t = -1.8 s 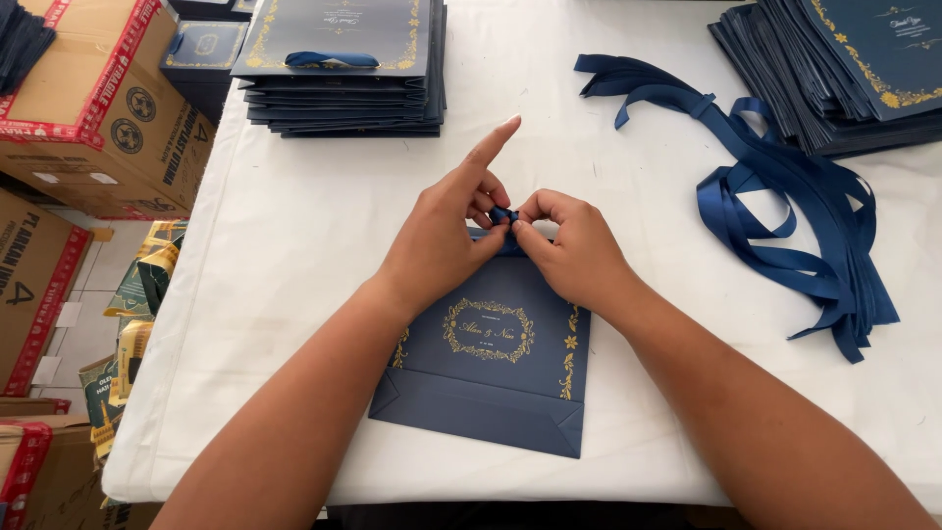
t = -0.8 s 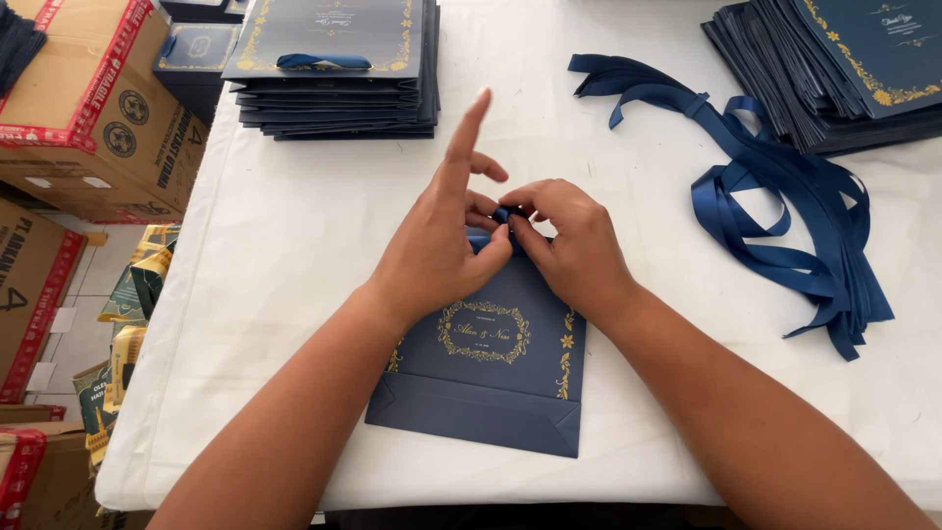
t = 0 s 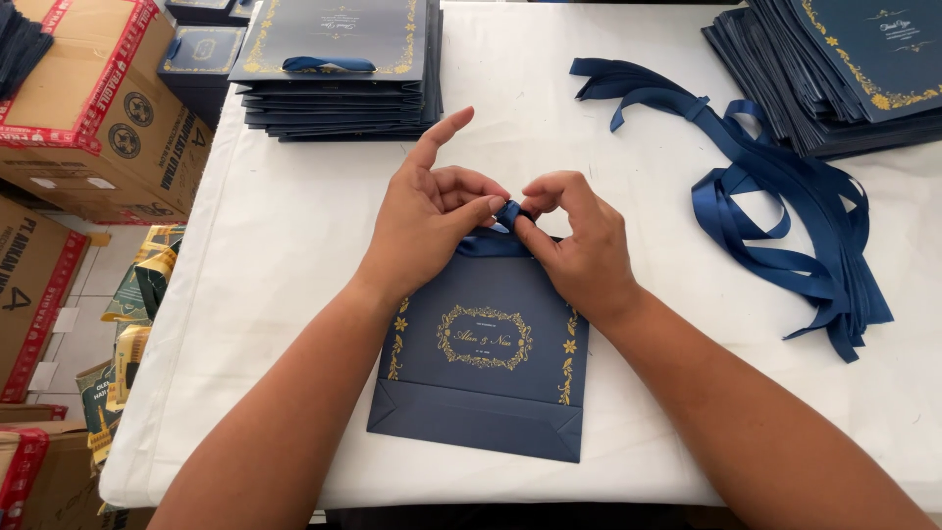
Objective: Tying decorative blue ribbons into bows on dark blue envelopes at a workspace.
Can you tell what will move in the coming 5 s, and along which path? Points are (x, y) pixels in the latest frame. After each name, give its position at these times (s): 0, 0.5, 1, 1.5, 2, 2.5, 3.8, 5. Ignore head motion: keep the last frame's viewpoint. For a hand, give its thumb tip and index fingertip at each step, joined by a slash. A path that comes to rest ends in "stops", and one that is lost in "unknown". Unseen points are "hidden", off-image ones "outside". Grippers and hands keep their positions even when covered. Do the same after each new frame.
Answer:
left hand: (503, 199)/(473, 112) (494, 201)/(470, 114) (489, 198)/(465, 113) (487, 195)/(455, 98) (505, 209)/(480, 115) (494, 200)/(470, 106) (496, 201)/(500, 196) (503, 213)/(509, 186)
right hand: (524, 216)/(533, 194) (514, 210)/(516, 207) stops

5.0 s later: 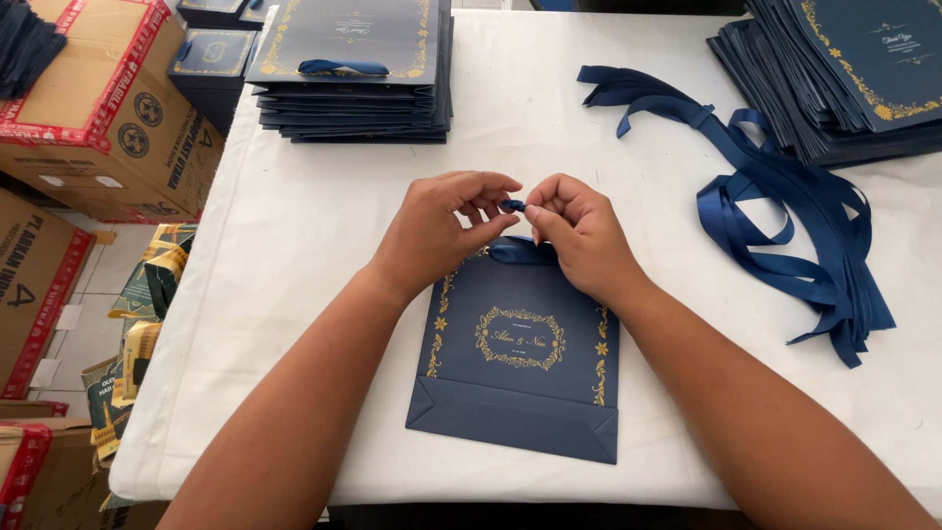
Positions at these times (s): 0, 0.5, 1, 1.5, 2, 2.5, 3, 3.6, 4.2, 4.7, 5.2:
left hand: (510, 216)/(515, 190) (500, 206)/(503, 211) (514, 228)/(521, 194) (507, 229)/(517, 216) (510, 225)/(519, 203) (505, 211)/(513, 209) (503, 206)/(503, 209) (508, 202)/(512, 209) (503, 205)/(502, 213) (503, 204)/(509, 190) (506, 223)/(507, 212)
right hand: (529, 205)/(524, 212) (532, 209)/(527, 221) (527, 216)/(523, 225) (527, 219)/(524, 230) (526, 216)/(522, 225) (529, 214)/(525, 222) (522, 223)/(524, 234) (522, 203)/(521, 214) (515, 216)/(517, 216) (526, 208)/(524, 208) (525, 213)/(524, 221)

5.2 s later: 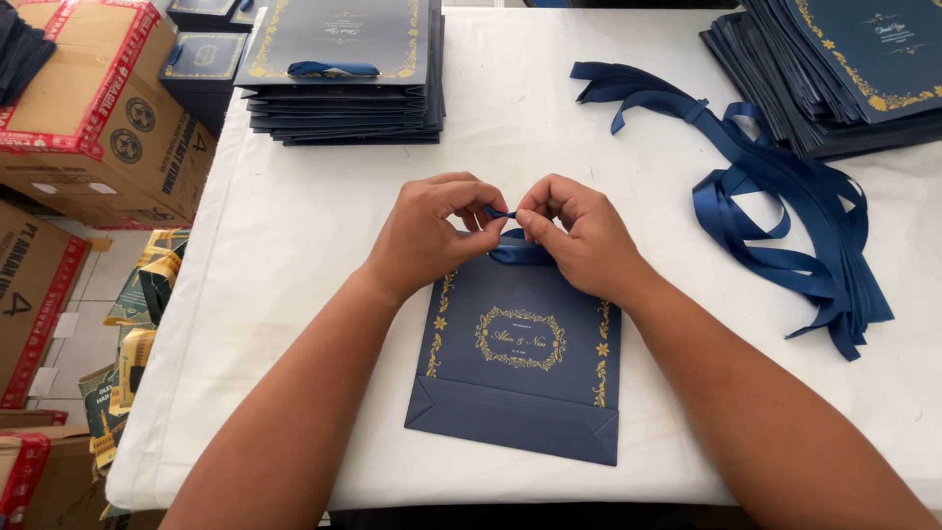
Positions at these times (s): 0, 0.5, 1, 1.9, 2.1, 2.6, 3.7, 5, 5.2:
dark blue paper bag with gold floral border: (518, 349) (518, 349) (518, 349) (590, 339) (634, 346) (641, 323) (536, 305) stops
blue satin ribbon: (514, 234) (512, 237) (526, 222) (576, 292) (624, 396) (622, 376) hidden hidden hidden
left hand: (503, 223)/(503, 211) (503, 222)/(511, 215) (504, 229)/(506, 150) (533, 400)/(526, 422) (557, 413)/(534, 429) (584, 392)/(548, 384) (548, 249)/(531, 180) (551, 280)/(534, 229) (512, 228)/(483, 234)
right hand: (521, 212)/(520, 220) (519, 219)/(519, 231) (531, 206)/(528, 198) (652, 373)/(633, 331) (622, 484)/(672, 388) (641, 453)/(652, 362) (527, 432)/(530, 333) (527, 259)/(525, 253) (632, 225)/(642, 220)

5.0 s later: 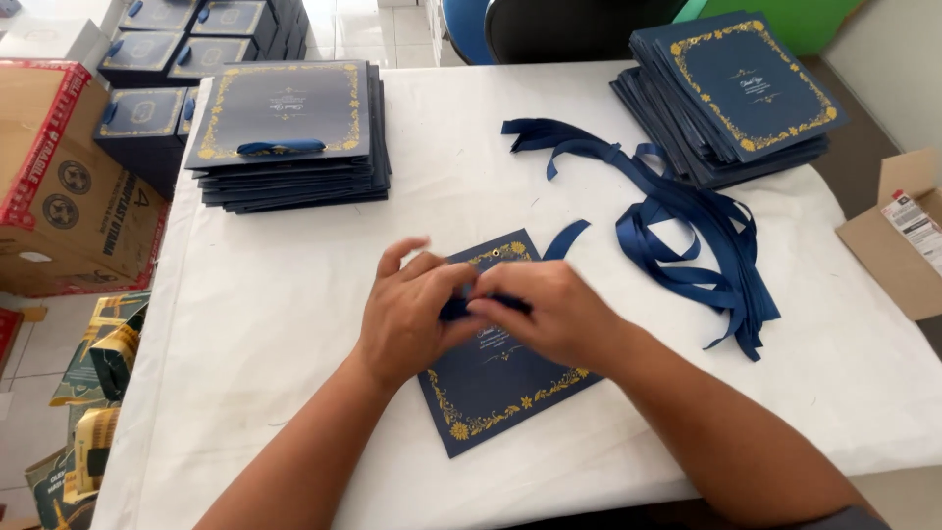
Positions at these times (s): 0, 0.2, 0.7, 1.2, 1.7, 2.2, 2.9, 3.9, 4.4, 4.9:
blue satin ribbon: (548, 262) (554, 273) (614, 260) (596, 262) (621, 289) (616, 289) (618, 292) stops
left hand: (498, 319)/(478, 276) (458, 277)/(434, 283) (474, 303)/(463, 307) (503, 315)/(498, 306) (481, 283)/(474, 294) (482, 291)/(481, 268) (476, 289)/(479, 280) (468, 296)/(481, 293) (471, 288)/(474, 297) (473, 275)/(463, 243)
right hand: (473, 306)/(471, 300) (559, 267)/(568, 261) (623, 241)/(637, 218) (470, 341)/(465, 276) (479, 321)/(489, 287) (493, 289)/(487, 294) (493, 288)/(489, 290) (489, 287)/(486, 292) (488, 286)/(481, 284) (497, 273)/(496, 275)

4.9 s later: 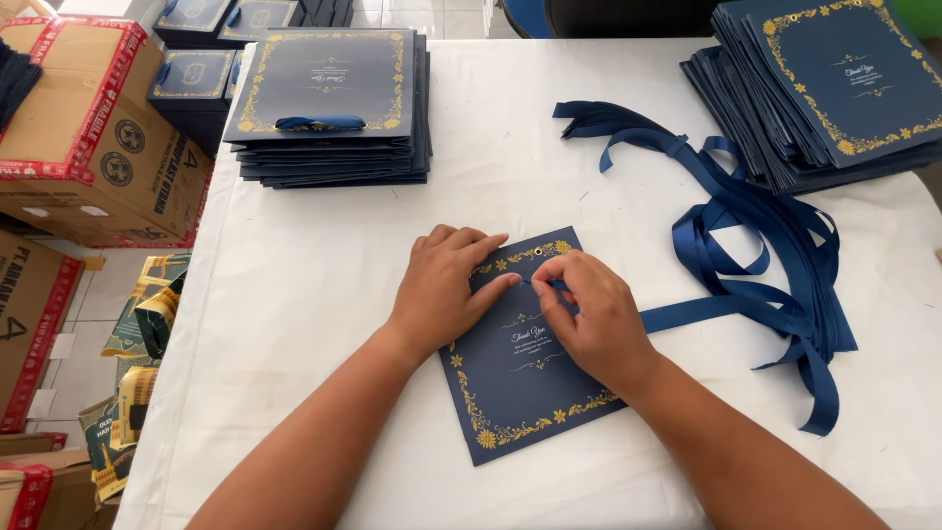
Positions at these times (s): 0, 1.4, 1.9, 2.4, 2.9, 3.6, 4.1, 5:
dark blue paper bag with gold floral border: (527, 342) (521, 389) (526, 400) (525, 396) (531, 398) (531, 398) (530, 395) (530, 403)
blue satin ribbon: (680, 314) (672, 319) (675, 319) (677, 320) (586, 313) (567, 323) (515, 293) (400, 253)
left hand: (512, 276)/(503, 240) (509, 314)/(493, 311) (491, 296)/(510, 278) (506, 301)/(518, 295) (450, 240)/(465, 211) (484, 268)/(487, 267) (539, 301)/(535, 283) (363, 203)/(328, 169)
right hand: (538, 278)/(536, 279) (525, 299)/(532, 301) (526, 306)/(533, 309) (519, 315)/(527, 310) (554, 294)/(547, 253) (569, 333)/(574, 334) (539, 287)/(539, 287) (548, 303)/(519, 275)

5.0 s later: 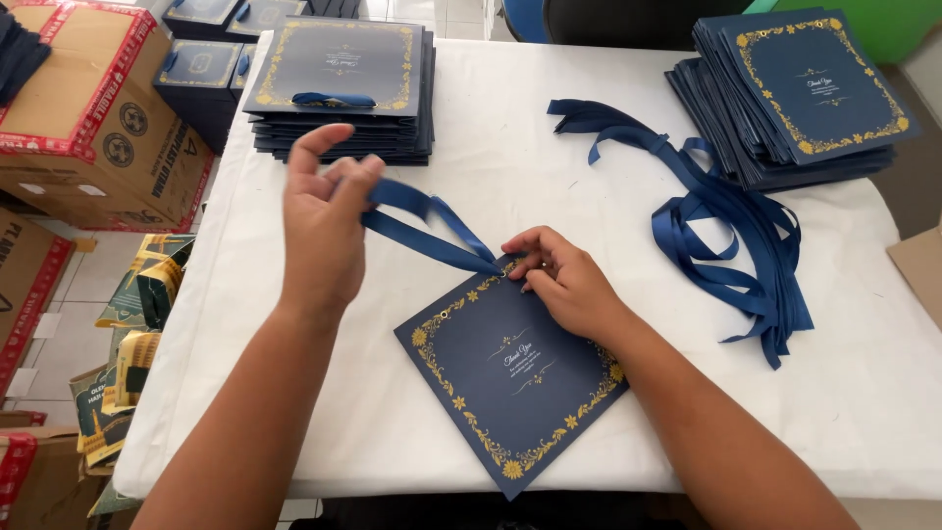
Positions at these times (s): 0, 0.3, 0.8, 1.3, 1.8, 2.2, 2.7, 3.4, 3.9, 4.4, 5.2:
blue satin ribbon: (405, 213) (394, 252) (426, 266) (453, 287) (507, 260) (462, 253) (447, 272) (548, 278) (536, 275) (518, 274) (515, 282)
left hand: (375, 164)/(345, 132) (321, 174)/(349, 154) (425, 248)/(491, 210) (459, 268)/(498, 211) (457, 253)/(461, 245) (343, 196)/(342, 156) (381, 204)/(372, 171) (479, 290)/(499, 238) (461, 270)/(456, 193) (467, 265)/(469, 254) (467, 272)/(469, 262)
right hand: (537, 274)/(511, 249) (532, 268)/(521, 255) (443, 289)/(452, 259) (446, 321)/(465, 296) (547, 229)/(563, 254) (559, 196)/(549, 187) (560, 204)/(527, 195) (489, 267)/(471, 238) (465, 279)/(465, 259) (483, 259)/(482, 259) (484, 271)/(482, 270)

